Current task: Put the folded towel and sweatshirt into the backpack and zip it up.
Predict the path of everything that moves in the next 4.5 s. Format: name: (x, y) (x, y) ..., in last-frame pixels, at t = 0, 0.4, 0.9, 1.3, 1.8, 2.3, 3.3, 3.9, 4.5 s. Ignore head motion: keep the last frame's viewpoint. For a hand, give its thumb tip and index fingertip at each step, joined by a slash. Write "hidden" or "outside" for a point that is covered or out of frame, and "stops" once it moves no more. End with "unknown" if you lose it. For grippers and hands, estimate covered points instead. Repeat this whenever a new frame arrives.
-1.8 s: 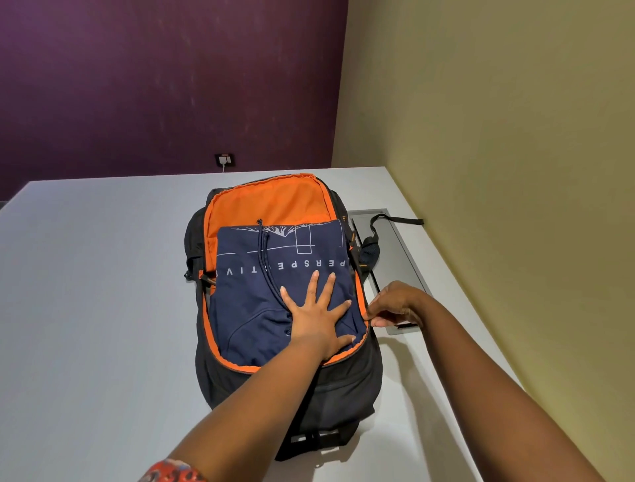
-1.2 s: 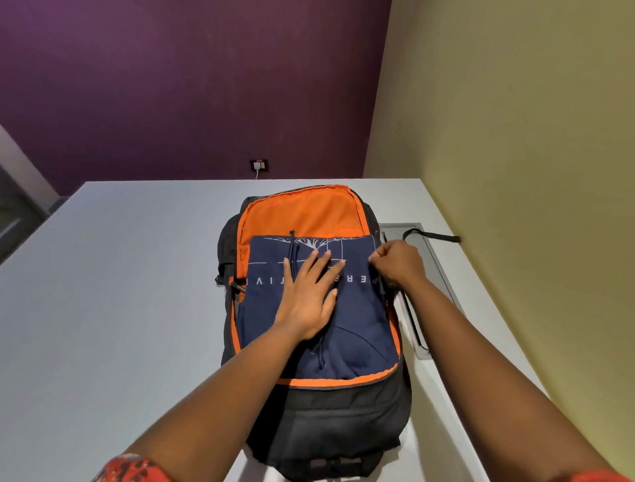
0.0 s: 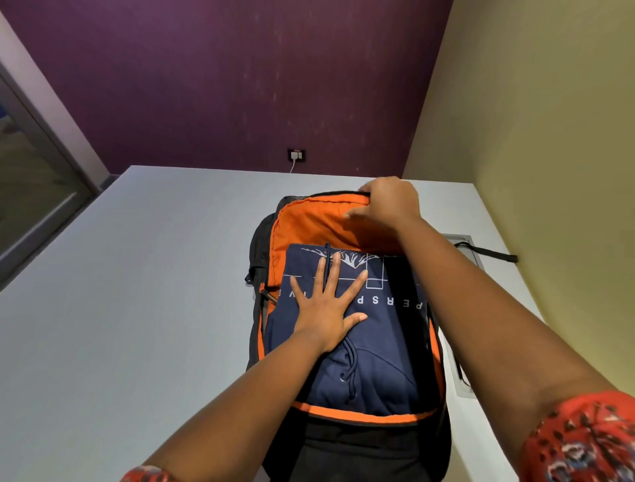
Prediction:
grey and orange backpack: (349, 338) (350, 342) (346, 375) (344, 363) (346, 363) (347, 358) stops
left hand: (369, 312)/(364, 268) (356, 335)/(366, 296) (330, 308)/(338, 290) (255, 282)/(271, 301) (279, 350)/(258, 352) (274, 352)/(249, 356) (252, 295)/(258, 270) (263, 299)/(264, 291) (258, 310)/(261, 314)
right hand: (345, 207)/(361, 178) (378, 153)/(376, 145) (385, 256)/(389, 254) (379, 374)/(383, 357) (358, 405)/(371, 403) (354, 380)/(357, 314) (317, 375)/(313, 288) stops

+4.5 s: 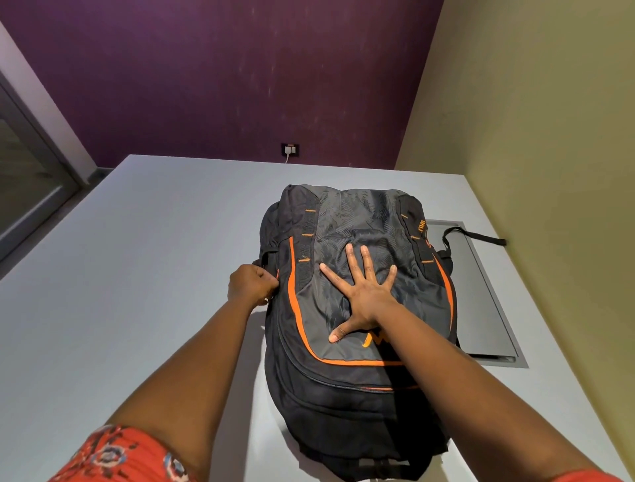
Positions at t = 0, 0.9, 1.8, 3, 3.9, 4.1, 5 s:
left hand: (271, 286)/(275, 288) (272, 275)/(266, 284) (271, 279)/(266, 306) (290, 289)/(300, 261) (289, 324)/(307, 291) (290, 323)/(307, 293) (293, 325)/(308, 297)
right hand: (331, 345)/(323, 265) (331, 343)/(324, 264) (331, 344)/(323, 265) (262, 344)/(296, 339) (294, 334)/(296, 327) (289, 335)/(299, 330) (331, 390)/(328, 384)

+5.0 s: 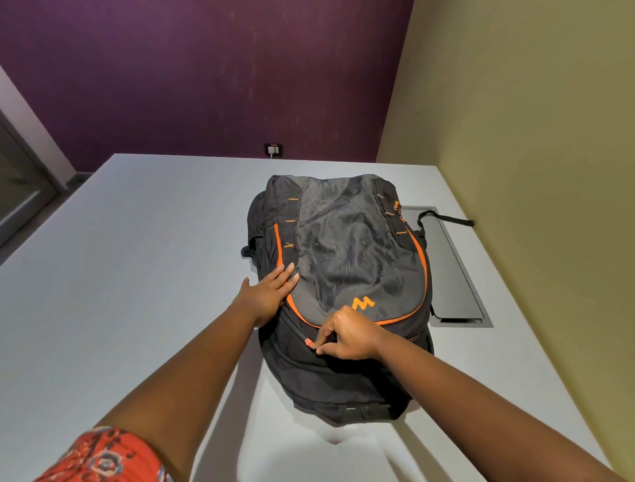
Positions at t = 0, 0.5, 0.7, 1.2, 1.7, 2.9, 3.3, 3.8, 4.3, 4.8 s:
grey and orange backpack: (342, 293) (347, 292) (346, 293) (344, 292) (339, 295) (334, 293) (329, 294) (331, 292) (328, 290) (333, 287)
left hand: (283, 296)/(295, 272) (287, 300)/(302, 270) (310, 335)/(336, 302) (323, 336)/(345, 318) (313, 327)/(333, 308) (387, 335)/(407, 316) (367, 335)/(377, 325) (405, 315)/(412, 275) (408, 325)/(416, 297) (410, 313)/(411, 294)
right hand: (319, 346)/(316, 343) (356, 352)/(348, 349) (345, 351)/(344, 351) (361, 348)/(358, 344) (427, 337)/(425, 334) (429, 315)/(428, 313) (419, 291)/(421, 290) (419, 284)/(417, 279) (415, 282)/(415, 281) (421, 260)/(420, 260)

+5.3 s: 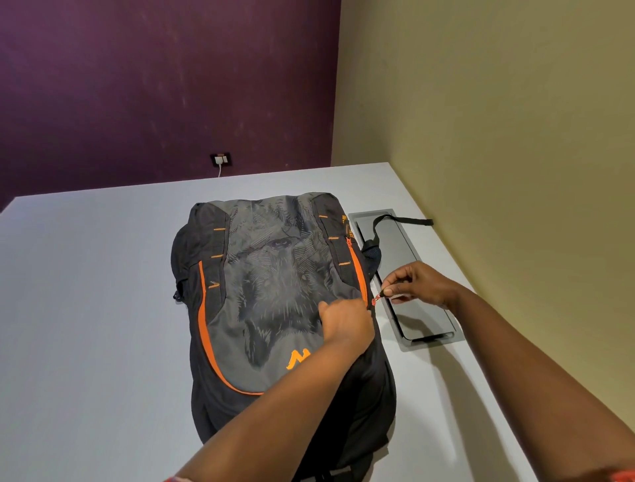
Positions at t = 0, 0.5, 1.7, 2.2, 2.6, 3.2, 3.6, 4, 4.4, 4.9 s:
grey and orange backpack: (285, 333) (286, 328) (277, 338) (275, 351) (275, 349) (273, 351) (275, 350) (284, 342) (301, 305) (337, 286)
left hand: (366, 306)/(356, 309) (381, 326)/(354, 328) (317, 309)/(300, 272) (310, 339)/(298, 298) (309, 359)/(297, 312) (313, 367)/(296, 312) (312, 357)/(296, 313) (319, 376)/(298, 302) (343, 296)/(319, 255) (458, 294)/(403, 202)
right hand: (385, 294)/(381, 294) (379, 279)/(377, 278) (310, 290)/(314, 253) (322, 310)/(337, 268) (334, 348)/(372, 341) (337, 397)/(351, 398) (343, 406)/(354, 403) (360, 358)/(359, 347) (388, 250)/(382, 244) (439, 157)/(433, 181)

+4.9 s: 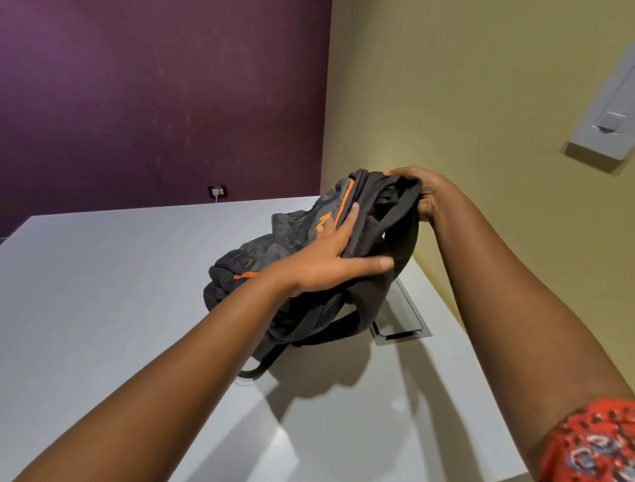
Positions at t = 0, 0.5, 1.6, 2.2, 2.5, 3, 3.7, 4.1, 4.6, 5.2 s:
grey and orange backpack: (317, 260) (319, 242) (345, 233) (379, 245) (380, 245) (410, 240) (479, 245) (474, 255) (473, 260) (467, 257)
left hand: (392, 250)/(362, 201) (332, 148)/(348, 171) (398, 266)/(358, 203) (426, 302)/(400, 248) (356, 304)/(323, 266) (403, 313)/(369, 259) (459, 352)/(440, 286) (421, 273)/(402, 248) (445, 307)/(421, 247) (374, 296)/(377, 256)
right hand: (388, 174)/(381, 187) (331, 224)/(375, 178) (429, 164)/(430, 143) (381, 183)/(412, 148) (401, 173)/(407, 171) (448, 118)/(457, 112) (524, 121)/(536, 114) (457, 192)/(492, 147) (459, 216)/(501, 174) (392, 222)/(396, 194)

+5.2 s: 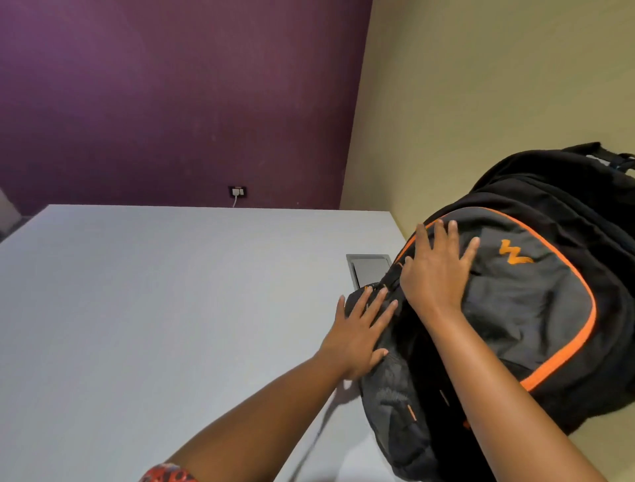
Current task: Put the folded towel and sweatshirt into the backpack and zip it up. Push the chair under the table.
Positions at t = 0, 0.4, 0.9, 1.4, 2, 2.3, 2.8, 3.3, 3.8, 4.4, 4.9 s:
grey and orange backpack: (501, 323) (374, 475) stops
left hand: (382, 344)/(390, 298) (265, 373)/(278, 326) outside unknown
right hand: (412, 262)/(421, 229) (301, 297)/(307, 272) outside outside unknown

